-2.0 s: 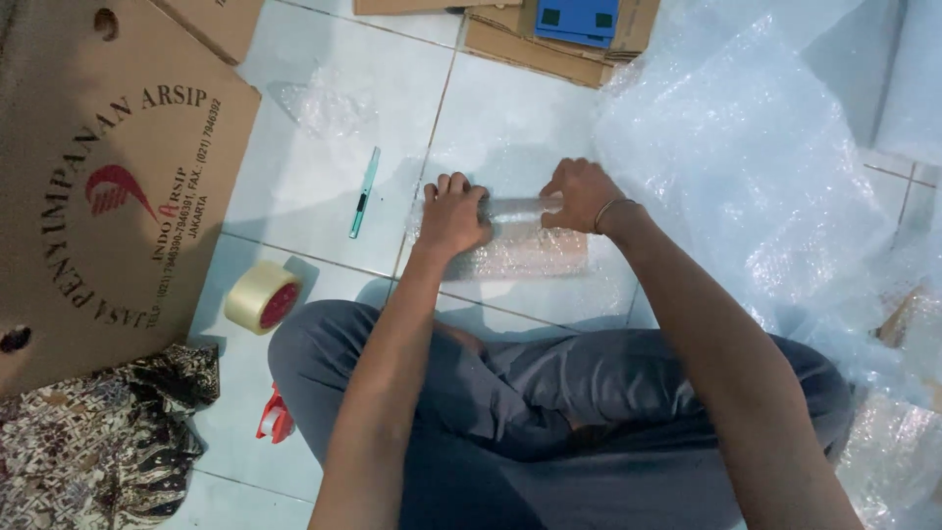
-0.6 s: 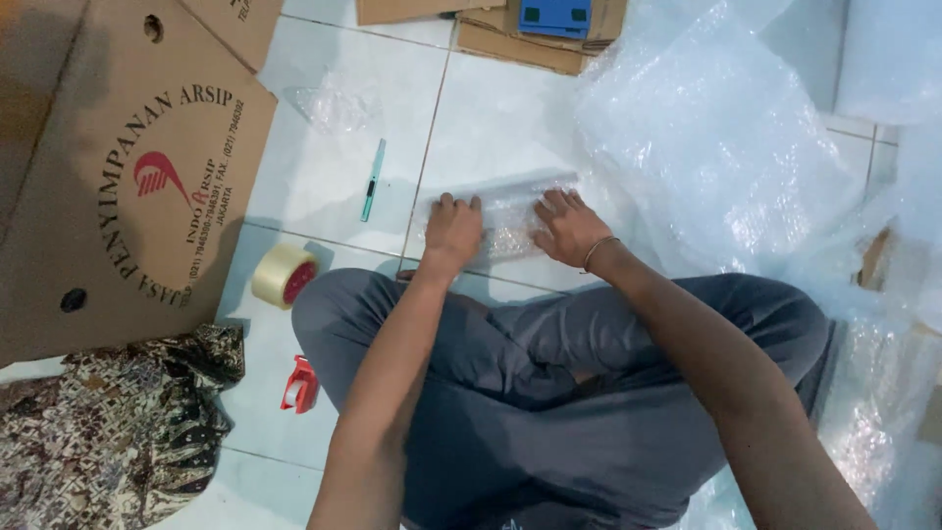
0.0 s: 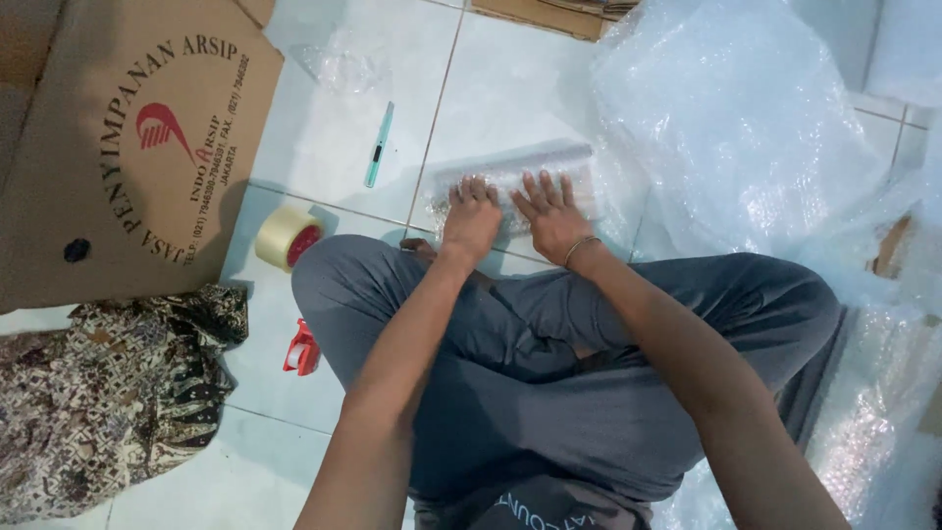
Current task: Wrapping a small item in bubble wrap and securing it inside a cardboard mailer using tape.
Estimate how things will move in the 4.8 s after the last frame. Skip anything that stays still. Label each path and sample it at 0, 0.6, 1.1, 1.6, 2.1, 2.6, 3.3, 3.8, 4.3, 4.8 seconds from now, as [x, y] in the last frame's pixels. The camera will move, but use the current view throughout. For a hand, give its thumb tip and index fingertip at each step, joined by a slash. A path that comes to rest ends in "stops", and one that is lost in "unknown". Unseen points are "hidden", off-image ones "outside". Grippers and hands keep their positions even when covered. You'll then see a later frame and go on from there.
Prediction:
red tape dispenser: [303, 349] [303, 349] [295, 342] [462, 171] [503, 209] [503, 209] [494, 195] [496, 194] [441, 167] [279, 347]
left hand: [484, 217]/[487, 187] [386, 257]/[370, 228] [315, 347]/[291, 351] [470, 191]/[446, 159] [479, 223]/[488, 196] [481, 219]/[490, 193] [483, 210]/[478, 189] [493, 212]/[483, 189] [457, 194]/[430, 156] [299, 347]/[265, 344]
right hand: [533, 224]/[514, 192] [518, 223]/[515, 194] [518, 228]/[518, 191] [517, 226]/[515, 197] [511, 226]/[513, 199] [519, 217]/[520, 217] [526, 198]/[529, 208] [526, 196]/[530, 207] [532, 204]/[533, 210] [529, 217]/[529, 214]

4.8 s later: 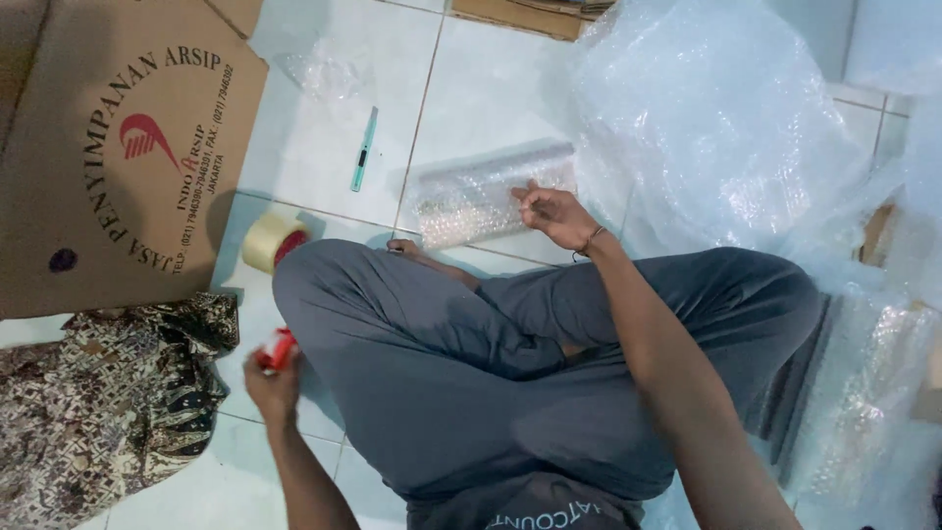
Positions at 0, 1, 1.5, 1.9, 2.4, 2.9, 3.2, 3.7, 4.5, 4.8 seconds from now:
left hand: [298, 349]/[265, 348] [513, 214]/[513, 222] [500, 199]/[503, 203] [474, 182]/[477, 195] [489, 202]/[489, 207] [491, 196]/[488, 201] [490, 208]/[490, 206] [490, 204]/[493, 201] [496, 208]/[485, 197] [499, 208]/[485, 196]
right hand: [519, 212]/[520, 210] [515, 228]/[520, 218] [516, 212]/[511, 203] [516, 214]/[524, 177] [499, 220]/[506, 202] [508, 223]/[504, 206] [506, 216]/[507, 206] [502, 215]/[509, 208] [495, 218]/[508, 208] [510, 216]/[517, 207]

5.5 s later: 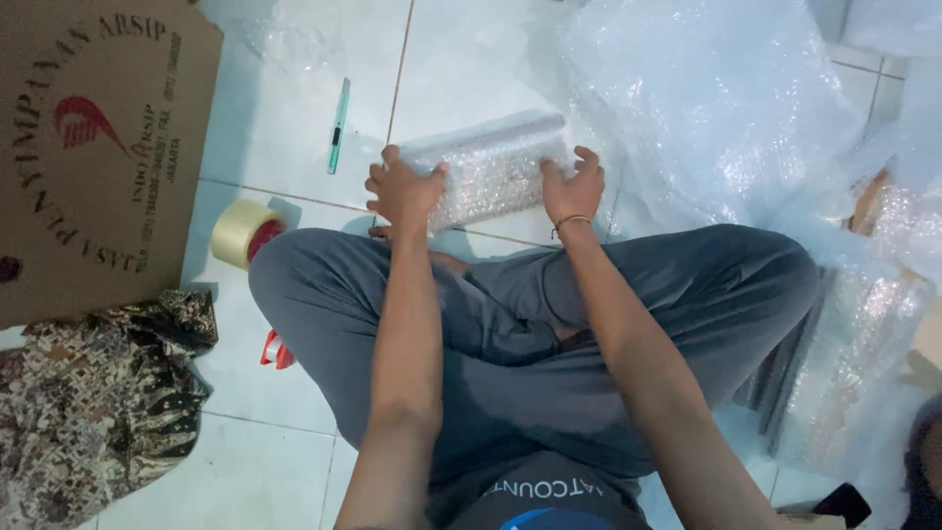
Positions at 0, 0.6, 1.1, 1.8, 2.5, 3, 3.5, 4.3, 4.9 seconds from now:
bubble-wrapped flat package: [484, 172] [484, 180] [676, 271] [856, 405] [847, 395] [851, 405] stops
clear bubble wrap sheet: hidden hidden hidden hidden hidden hidden hidden [721, 72] [805, 128]
left hand: [443, 166]/[394, 153] [436, 161]/[389, 155] [660, 231]/[633, 164] outside outside [685, 300]/[674, 277] [526, 275]/[531, 269] [541, 274]/[536, 265] [560, 250]/[562, 223]
right hand: [546, 161]/[578, 149] [557, 163]/[583, 162] [822, 325]/[816, 310] [885, 497]/[849, 523] [881, 501]/[848, 489] outside [664, 361]/[684, 358] [701, 152]/[708, 134] outside

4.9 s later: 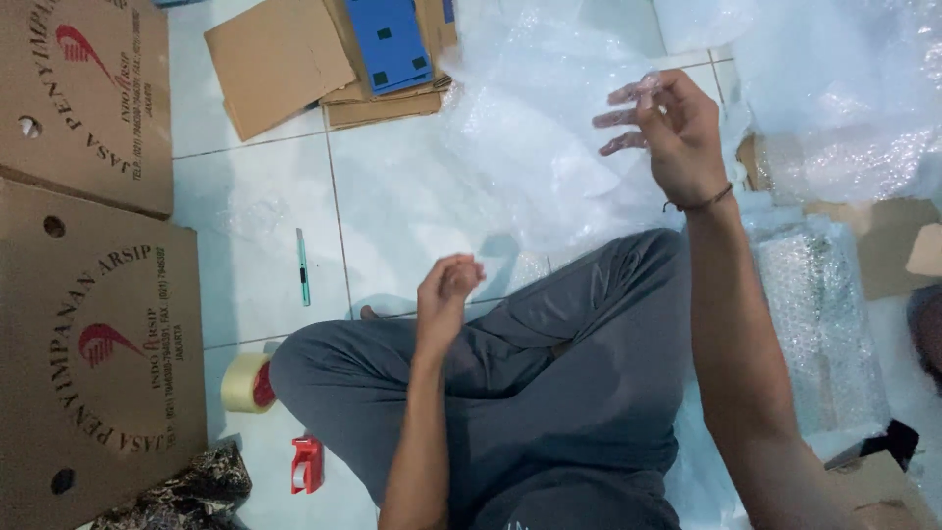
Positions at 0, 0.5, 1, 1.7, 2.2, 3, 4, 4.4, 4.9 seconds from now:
clear bubble wrap sheet: [567, 140] [491, 158] [425, 225] [377, 198] [380, 215] [413, 223] [425, 217] stops
pile of bubble wrap sheets: [574, 125] [574, 125] [574, 125] [574, 125] [574, 125] [635, 153] [638, 141] stops
left hand: [474, 278]/[471, 260] [452, 214]/[407, 182] [365, 224]/[370, 205] [283, 198]/[286, 187] [300, 213]/[295, 212] [433, 252]/[413, 213] [440, 283]/[420, 225] [433, 285]/[417, 224] [363, 127]/[360, 142]
right hand: [638, 101]/[642, 94] [436, 294]/[430, 270] [444, 185]/[435, 193] [430, 196]/[426, 183] [429, 197]/[439, 187] [519, 189]/[521, 163] [448, 248]/[448, 218] [439, 259]/[438, 222] [434, 98]/[435, 100]

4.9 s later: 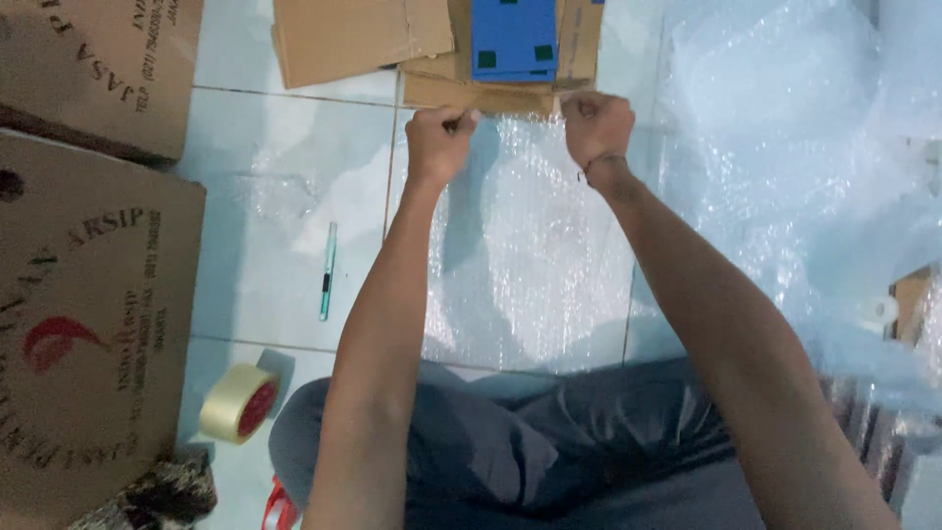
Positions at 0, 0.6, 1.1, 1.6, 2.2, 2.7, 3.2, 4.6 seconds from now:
blue card with dark squares: [514, 32] [519, 40] [521, 76] [532, 312] [503, 319] [503, 313] [504, 313] [497, 305]
left hand: [472, 120]/[461, 138] [505, 83]/[495, 90] [472, 137]/[465, 120] [423, 275]/[433, 243] [425, 279]/[420, 266] [430, 278]/[422, 279] [436, 283]/[421, 279] [439, 327]/[439, 319]
right hand: [574, 103]/[573, 104] [554, 85]/[557, 85] [547, 147]/[537, 147] [645, 269]/[615, 274] [573, 316]/[575, 318] [571, 317]/[577, 309] [572, 321]/[587, 307] [541, 319]/[543, 312]

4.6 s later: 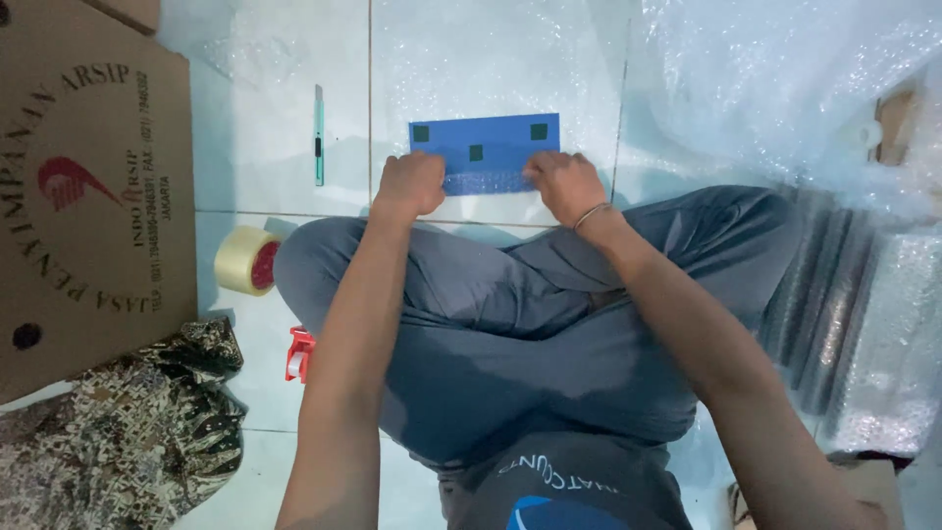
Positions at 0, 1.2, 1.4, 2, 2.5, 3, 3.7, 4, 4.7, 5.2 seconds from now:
red tape dispenser: [300, 355] [300, 355] [300, 355] [300, 355] [300, 340] [288, 329] [418, 308] [414, 305] [436, 313] [262, 339]
clear bubble wrap sheet: [497, 91] [501, 84] [494, 77] [471, 70] [459, 108] stops
blue card with dark squares: [483, 152] [488, 149] [484, 148] [477, 141] [459, 153] stops
left hand: [432, 191]/[431, 185] [401, 174]/[412, 164] [415, 170]/[420, 157] [448, 176]/[441, 146] [329, 355]/[284, 347] [299, 341]/[260, 316] [384, 327]/[404, 287] [384, 323]/[396, 286] [420, 320]/[423, 290] [286, 355]/[244, 330]
right hand: [528, 172]/[531, 166] [483, 212]/[477, 177] [485, 210]/[476, 175] [507, 198]/[496, 162] [471, 223]/[451, 207] [395, 312]/[384, 280] [444, 319]/[457, 316] [504, 303]/[514, 319] [501, 305]/[542, 314] [569, 294]/[555, 294]

